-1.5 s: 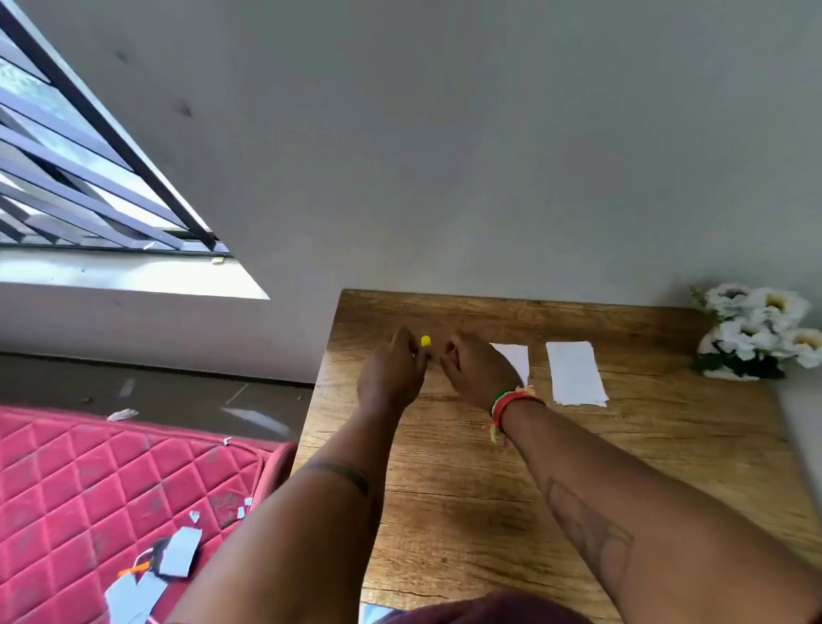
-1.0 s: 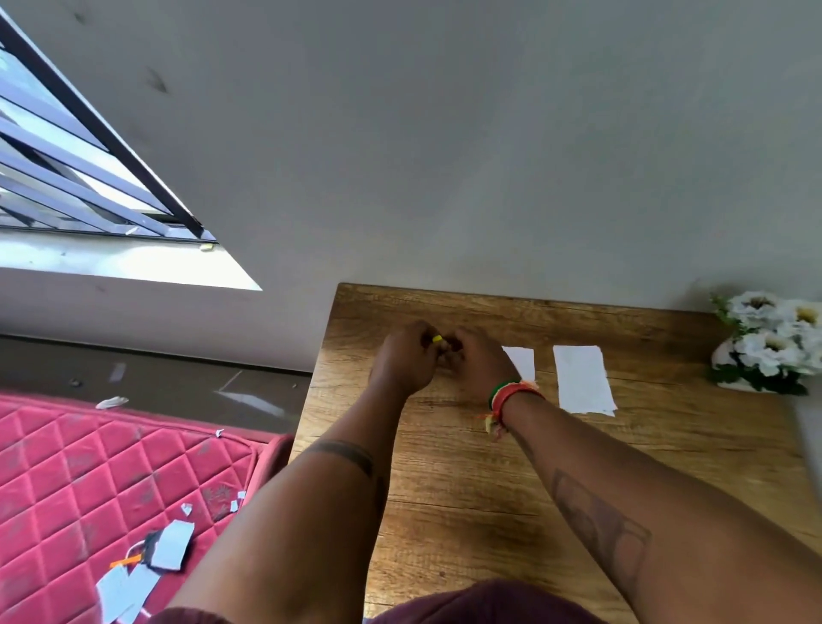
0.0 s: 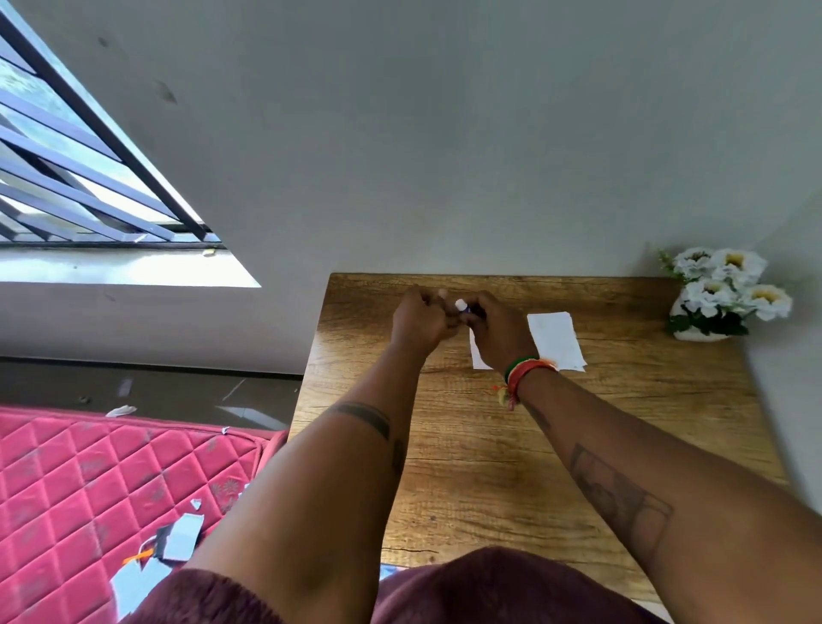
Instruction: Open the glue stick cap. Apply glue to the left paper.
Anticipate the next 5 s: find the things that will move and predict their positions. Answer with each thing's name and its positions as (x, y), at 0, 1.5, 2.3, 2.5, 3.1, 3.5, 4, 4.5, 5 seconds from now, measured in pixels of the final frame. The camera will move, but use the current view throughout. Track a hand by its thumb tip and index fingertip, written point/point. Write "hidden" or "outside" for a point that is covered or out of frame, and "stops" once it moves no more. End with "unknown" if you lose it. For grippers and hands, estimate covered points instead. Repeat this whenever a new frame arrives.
blue glue stick: (467, 311) (481, 304) (512, 246) (518, 239) (516, 229) (514, 223) (515, 222) (515, 225) (521, 224)
left hand: (446, 312)/(441, 306) (475, 320)/(474, 317) (524, 242)/(504, 246) (531, 231)/(510, 235) (526, 221)/(506, 229) (523, 211)/(508, 219) (524, 209)/(508, 216) (523, 212)/(510, 220) (528, 211)/(515, 221)
right hand: (469, 316)/(461, 308) (476, 317)/(482, 301) (513, 271)/(523, 268) (511, 261)/(525, 256) (511, 249)/(515, 252) (510, 249)/(512, 240) (532, 231)/(513, 237) (532, 235)/(507, 243) (546, 232)/(507, 249)

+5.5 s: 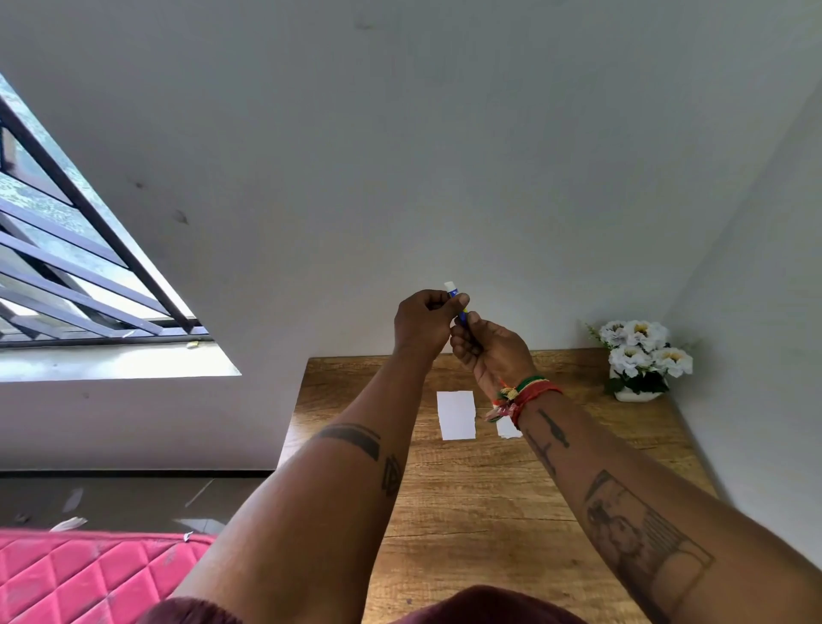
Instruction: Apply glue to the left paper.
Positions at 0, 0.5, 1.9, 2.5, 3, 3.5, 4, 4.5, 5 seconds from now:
blue glue stick: (459, 306) (461, 325) (475, 404) (489, 407) (486, 393) (492, 405) (494, 394) (488, 399) (470, 391)
left hand: (464, 296)/(455, 302) (466, 321)/(458, 321) (450, 416)/(451, 398) (443, 428)/(446, 400) (443, 425)/(444, 407) (444, 423)/(443, 409) (449, 421)/(454, 396) stops
right hand: (472, 316)/(457, 322) (467, 334)/(464, 330) (473, 405)/(471, 400) (485, 408)/(483, 401) (488, 394)/(484, 390) (485, 406)/(487, 403) (491, 399)/(491, 389) (484, 402)/(486, 394) (469, 390)/(466, 387)

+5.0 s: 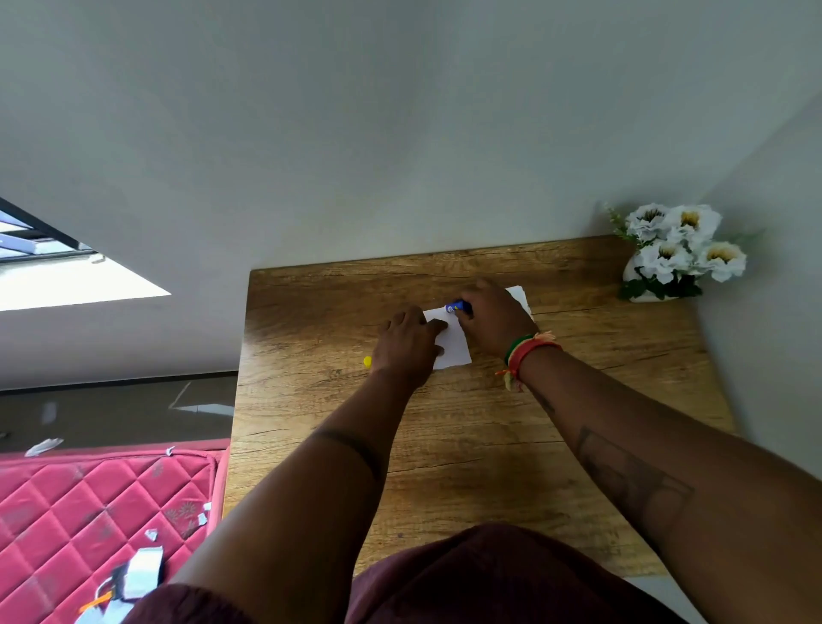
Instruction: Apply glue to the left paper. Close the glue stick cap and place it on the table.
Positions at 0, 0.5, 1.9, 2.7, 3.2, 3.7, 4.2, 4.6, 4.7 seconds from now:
blue glue stick: (459, 306) (468, 339) (461, 330) (469, 325) (467, 311) (455, 308) (443, 317) (435, 316) (435, 317)
small white paper: (448, 338) (446, 339) (442, 344) (444, 341) (439, 359) stops
left hand: (438, 345)/(439, 316) (440, 346)/(439, 317) (417, 343)/(430, 331) (416, 340)/(426, 320) (427, 347)/(433, 332) (435, 331)/(442, 327) (441, 324)/(444, 311) (437, 320)/(437, 307) (437, 320)/(437, 307)
right hand: (457, 306)/(453, 300) (465, 344)/(463, 335) (458, 335)/(455, 325) (465, 329)/(461, 323) (477, 322)/(469, 308) (467, 319)/(458, 315) (442, 341)/(434, 328) (429, 340)/(433, 333) (428, 340)/(436, 330)

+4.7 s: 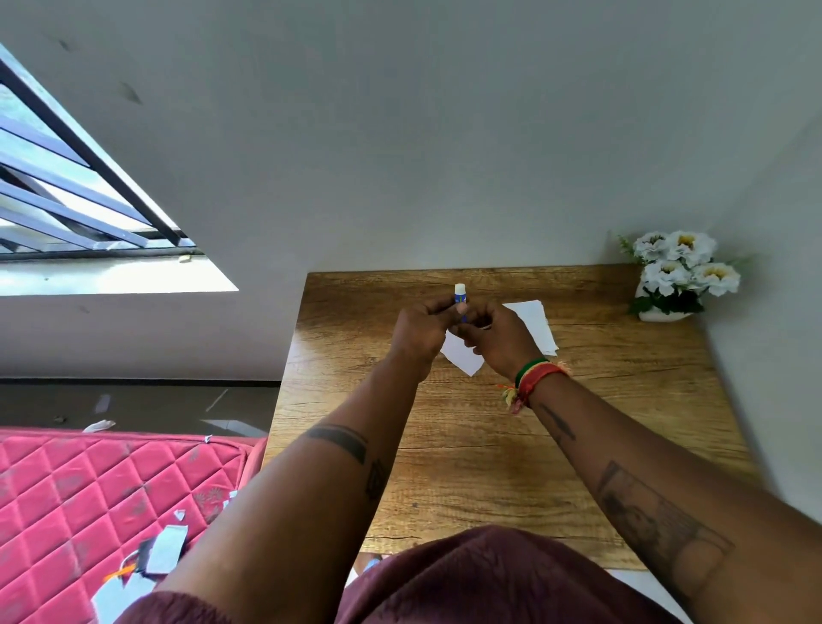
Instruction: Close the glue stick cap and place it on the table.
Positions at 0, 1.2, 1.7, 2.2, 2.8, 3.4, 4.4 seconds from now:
blue glue stick: (461, 305) (454, 306) (453, 311) (444, 321) (377, 359) (385, 348) (413, 345)
yellow glue stick cap: hidden hidden hidden hidden (398, 351) (393, 328) (411, 326)
left hand: (463, 306)/(463, 298) (454, 309)/(455, 301) (452, 315)/(455, 307) (442, 325)/(446, 318) (379, 356)/(377, 349) (389, 346)/(388, 340) (417, 343)/(418, 338)
right hand: (455, 323)/(461, 316) (444, 326)/(443, 319) (452, 332)/(445, 328) (434, 346)/(446, 341) (395, 358)/(400, 337) (397, 332)/(391, 329) (411, 363)/(411, 309)

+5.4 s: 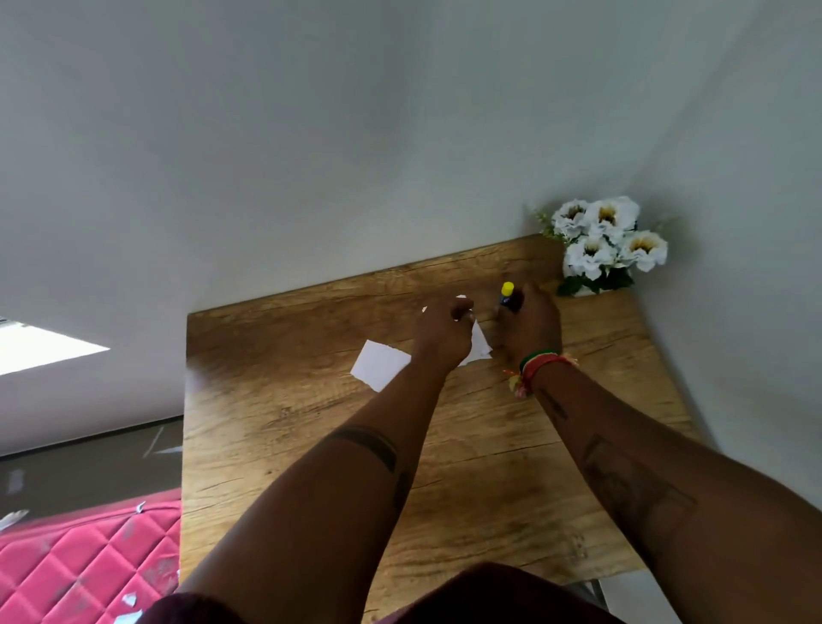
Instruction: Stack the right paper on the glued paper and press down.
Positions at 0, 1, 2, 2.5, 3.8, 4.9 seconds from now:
blue glue stick: (506, 301) (461, 283) (500, 298) stops
yellow glue stick cap: (507, 288) (445, 289) (505, 285) stops
larger white paper: (469, 335) (453, 328) (462, 320) (450, 325) (387, 366) (385, 370)
left hand: (467, 315)/(469, 304) (455, 352)/(449, 330) (455, 336)/(460, 326) (424, 335)/(416, 321) (356, 376)/(354, 381) (383, 394)/(373, 370)
right hand: (501, 306)/(510, 304) (470, 311)/(458, 283) (495, 313)/(505, 316) (478, 323)/(475, 319) (404, 357)/(404, 350) (395, 395)/(386, 363)

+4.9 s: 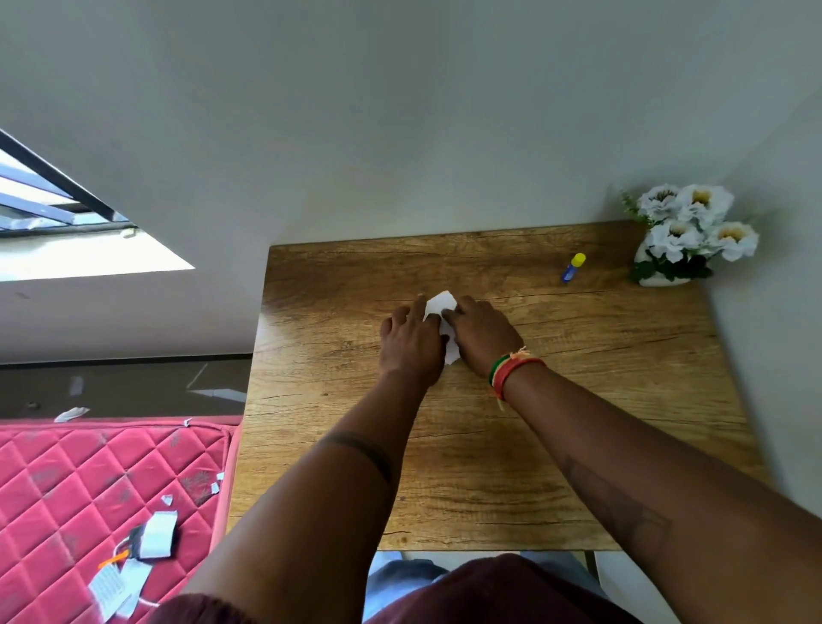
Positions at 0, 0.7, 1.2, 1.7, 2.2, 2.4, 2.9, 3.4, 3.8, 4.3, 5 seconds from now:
left hand: (442, 343)/(435, 320) (443, 348)/(429, 310) (443, 349)/(430, 309) (452, 369)/(439, 333) (447, 371)/(438, 334) (443, 351)/(441, 336) (441, 345)/(431, 306) (439, 337)/(430, 299) stops
right hand: (453, 346)/(448, 316) (462, 347)/(456, 299) (462, 337)/(451, 304) (466, 345)/(450, 303) (447, 345)/(473, 285) (451, 344)/(478, 285) (454, 328)/(443, 292) (452, 325)/(448, 283) (456, 325)/(447, 294) (462, 338)/(452, 304) (459, 354)/(444, 318)

